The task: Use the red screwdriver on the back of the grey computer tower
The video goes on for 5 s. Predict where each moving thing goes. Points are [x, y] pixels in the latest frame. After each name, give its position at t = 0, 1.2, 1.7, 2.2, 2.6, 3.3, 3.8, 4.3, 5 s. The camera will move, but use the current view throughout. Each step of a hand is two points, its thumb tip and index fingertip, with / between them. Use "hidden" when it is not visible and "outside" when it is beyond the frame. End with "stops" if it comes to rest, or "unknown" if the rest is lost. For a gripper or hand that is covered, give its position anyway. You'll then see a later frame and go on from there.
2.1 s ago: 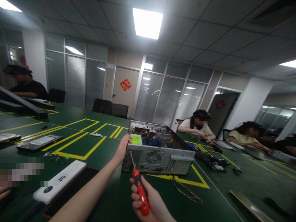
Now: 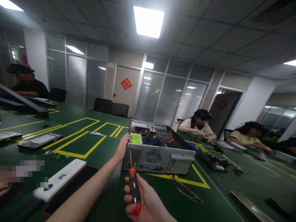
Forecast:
red and black screwdriver: [134, 181] [134, 180] [136, 180] [136, 181] [132, 182] [132, 182] [133, 181] [126, 198] [127, 199]
right hand: [136, 173]/[127, 180] [136, 178]/[128, 182] [134, 177]/[131, 184] [138, 176]/[131, 182] [134, 177]/[126, 180] [135, 175]/[129, 180] [137, 175]/[128, 179] [126, 189]/[122, 203] [126, 190]/[122, 203]

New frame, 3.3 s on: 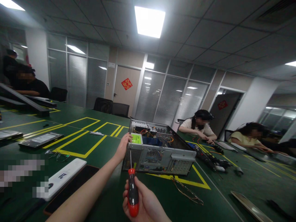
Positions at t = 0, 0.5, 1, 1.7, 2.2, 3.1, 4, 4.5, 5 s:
red and black screwdriver: [132, 183] [134, 181] [126, 198] [127, 199] [120, 197] [121, 198] [119, 198] [123, 196] [118, 197]
right hand: [135, 175]/[129, 181] [137, 175]/[128, 179] [127, 189]/[122, 203] [126, 190]/[123, 203] outside/[117, 200] outside/[115, 202] outside/[111, 208] [121, 217]/[116, 219] outside/[111, 211]

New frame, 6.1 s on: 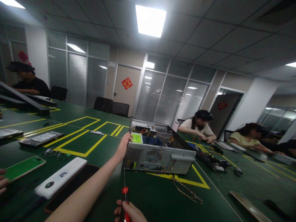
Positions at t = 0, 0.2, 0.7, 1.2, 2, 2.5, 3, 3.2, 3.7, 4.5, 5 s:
red and black screwdriver: [125, 196] [127, 196] [128, 196] [129, 196] [128, 196] [128, 196] [130, 196] [128, 196] [129, 195] [134, 195] [137, 197]
right hand: [120, 199]/[118, 203] [122, 192]/[121, 201] [129, 191]/[123, 204] [126, 190]/[124, 203] [128, 187]/[122, 202] [132, 191]/[123, 201] [127, 191]/[125, 200] [131, 190]/[123, 199] [129, 190]/[124, 200] [128, 192]/[128, 201] [133, 190]/[133, 197]

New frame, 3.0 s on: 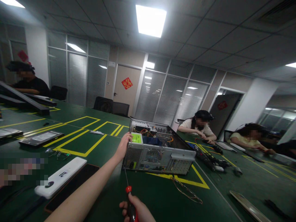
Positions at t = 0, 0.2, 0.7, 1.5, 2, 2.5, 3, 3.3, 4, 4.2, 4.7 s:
red and black screwdriver: [129, 195] [128, 195] [129, 195] [133, 195] [137, 197] [137, 198] [136, 198] [139, 197] [144, 199] [142, 200] [141, 199]
right hand: [127, 191]/[125, 200] [131, 190]/[123, 199] [129, 189]/[124, 200] [128, 192]/[127, 201] [133, 190]/[133, 197] [133, 191]/[133, 198] [131, 191]/[133, 198] [141, 204]/[137, 198] [143, 200]/[139, 203] [148, 221]/[137, 202] [142, 220]/[137, 207]

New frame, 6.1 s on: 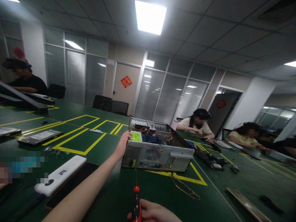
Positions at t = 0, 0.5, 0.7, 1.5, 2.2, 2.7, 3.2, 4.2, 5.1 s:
red and black screwdriver: [136, 196] [143, 195] [138, 196] [139, 197] [147, 183] [147, 183] [147, 184] [152, 181] [151, 179]
right hand: [142, 217]/[134, 204] [144, 202]/[140, 204] [142, 211]/[135, 203] [140, 216]/[135, 209] [147, 192]/[140, 188] [148, 191]/[140, 187] [149, 191]/[142, 188] [156, 182]/[148, 190] [154, 187]/[147, 188]

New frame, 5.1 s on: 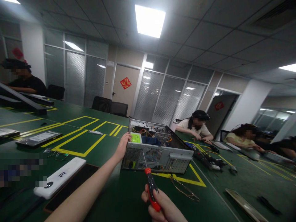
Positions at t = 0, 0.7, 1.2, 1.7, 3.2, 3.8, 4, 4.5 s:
red and black screwdriver: [150, 181] [149, 178] [147, 182] [150, 181] [148, 183] [148, 185] [141, 197] [138, 200]
right hand: [153, 189]/[146, 190] [157, 194]/[146, 185] [157, 199]/[145, 185] [155, 198]/[146, 193] [153, 191]/[142, 184] [154, 205]/[143, 188] outside/[137, 211] [144, 220]/[136, 212]

